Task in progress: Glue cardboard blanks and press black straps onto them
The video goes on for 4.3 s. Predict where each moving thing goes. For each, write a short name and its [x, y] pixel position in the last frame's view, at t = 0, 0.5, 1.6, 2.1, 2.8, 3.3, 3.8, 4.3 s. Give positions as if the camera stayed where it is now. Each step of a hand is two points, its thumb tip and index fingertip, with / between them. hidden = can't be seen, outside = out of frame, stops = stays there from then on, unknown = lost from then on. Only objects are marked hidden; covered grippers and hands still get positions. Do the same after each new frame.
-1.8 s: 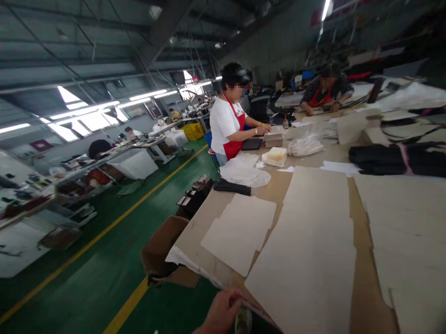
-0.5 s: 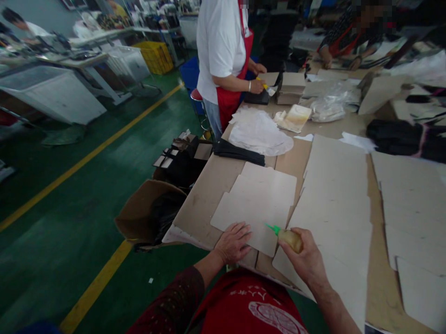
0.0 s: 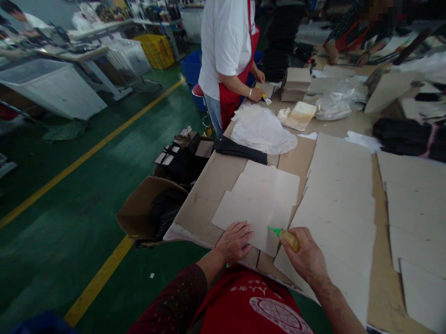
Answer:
glue squeeze bottle with green nozzle: [289, 239] [286, 240] [286, 238] [282, 237] [287, 237] [256, 218] [244, 214] [245, 213]
left hand: [251, 248]/[254, 235] [251, 248]/[254, 235] [251, 247]/[255, 235] [251, 248]/[255, 235] [251, 247]/[255, 235] [222, 219]/[226, 212] stops
right hand: [283, 239]/[287, 234] [284, 241]/[284, 238] [283, 238]/[284, 237] [279, 237]/[280, 235] [282, 235]/[286, 235] [252, 218]/[257, 215] [241, 214]/[244, 211] [242, 213]/[243, 211]

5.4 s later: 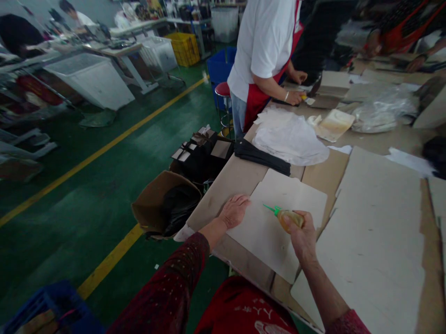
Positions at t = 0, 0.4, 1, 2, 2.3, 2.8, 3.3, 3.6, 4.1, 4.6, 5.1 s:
glue squeeze bottle with green nozzle: [289, 218] [282, 210] [280, 205] [281, 205] [294, 207] [333, 229] [325, 234] [327, 234] [323, 233] [342, 219] [333, 208]
right hand: [286, 216]/[292, 215] [278, 208]/[284, 205] [276, 204]/[279, 202] [278, 204]/[281, 202] [290, 203]/[296, 202] [327, 224]/[336, 224] [320, 230]/[325, 230] [322, 231]/[326, 230] [318, 231]/[322, 230] [336, 214]/[345, 215] [328, 205]/[334, 205]

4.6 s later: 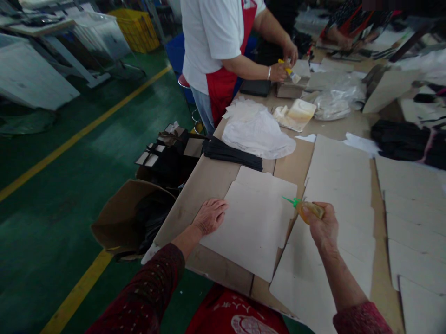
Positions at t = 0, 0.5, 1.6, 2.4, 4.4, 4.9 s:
glue squeeze bottle with green nozzle: [309, 211] [302, 201] [297, 195] [262, 185] outside outside
left hand: [223, 214]/[230, 207] [224, 214]/[230, 207] [223, 215]/[230, 208] [223, 216]/[229, 208] [236, 224]/[238, 216] [310, 329]/[320, 318]
right hand: [304, 208]/[312, 206] [297, 199]/[303, 197] [292, 193]/[299, 191] [258, 184]/[261, 181] outside outside

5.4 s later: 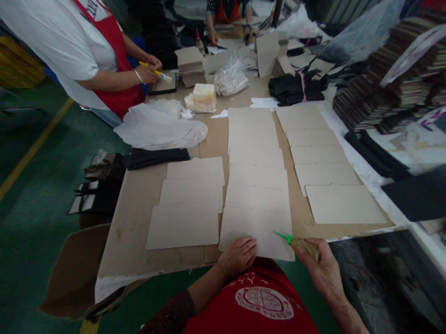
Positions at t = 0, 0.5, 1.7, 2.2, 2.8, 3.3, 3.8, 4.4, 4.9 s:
glue squeeze bottle with green nozzle: [304, 247] [301, 245] [288, 240] [253, 239] [254, 238] [269, 222] [257, 208] [254, 207] [253, 207]
left hand: [255, 257]/[259, 249] [255, 257]/[258, 248] [255, 258]/[258, 250] [255, 259]/[257, 254] [255, 259]/[257, 254] [255, 262]/[256, 254] [237, 215]/[236, 213] [234, 216]/[235, 213] [233, 216]/[234, 210]
right hand: [299, 247]/[305, 243] [297, 247]/[300, 243] [283, 239]/[288, 235] [251, 240]/[250, 237] [252, 237]/[251, 237] [264, 219]/[271, 216] [254, 208]/[257, 204] [251, 206]/[252, 206] [250, 207]/[252, 204]

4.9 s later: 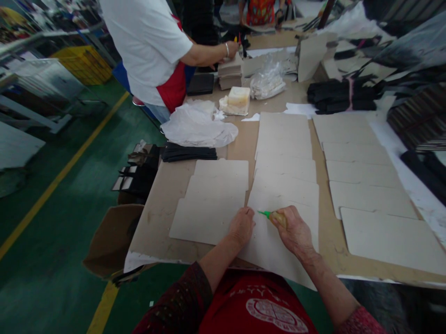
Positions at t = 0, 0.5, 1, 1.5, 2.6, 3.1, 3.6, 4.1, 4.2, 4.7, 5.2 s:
glue squeeze bottle with green nozzle: [278, 219] [334, 228] [329, 238] [331, 238] [330, 208] [330, 200] [330, 199] [307, 194] [297, 191] [279, 186] [282, 186]
left hand: [253, 223]/[255, 216] [251, 221]/[257, 206] [250, 218]/[257, 210] [249, 217]/[257, 211] [250, 217]/[258, 204] [250, 218]/[259, 203] [251, 217]/[260, 201] [254, 204]/[256, 204] [254, 200]/[256, 202] stops
right hand: [275, 218]/[277, 216] [328, 224]/[337, 223] [324, 236]/[329, 233] [325, 235]/[330, 233] [326, 206]/[332, 204] [326, 198]/[329, 197] [326, 197]/[327, 196] [303, 192]/[304, 189] [294, 189]/[295, 187] [277, 185]/[278, 185] [279, 185]/[281, 184]

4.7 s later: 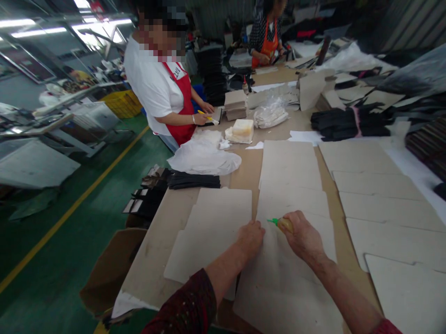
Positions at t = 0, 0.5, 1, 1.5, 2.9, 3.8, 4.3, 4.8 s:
glue squeeze bottle with green nozzle: [285, 225] [288, 224] [301, 219] [340, 211] [333, 205] [288, 197] [288, 195] [310, 193]
left hand: [260, 236]/[261, 237] [259, 235]/[261, 237] [258, 235]/[260, 236] [259, 213]/[267, 208] [257, 211]/[262, 208] [259, 212]/[265, 206] stops
right hand: [282, 223]/[284, 222] [284, 223]/[287, 222] [296, 216]/[302, 214] [336, 208]/[343, 207] [328, 203]/[334, 202] [284, 196]/[287, 195] [285, 194]/[288, 193] [306, 189]/[311, 189]

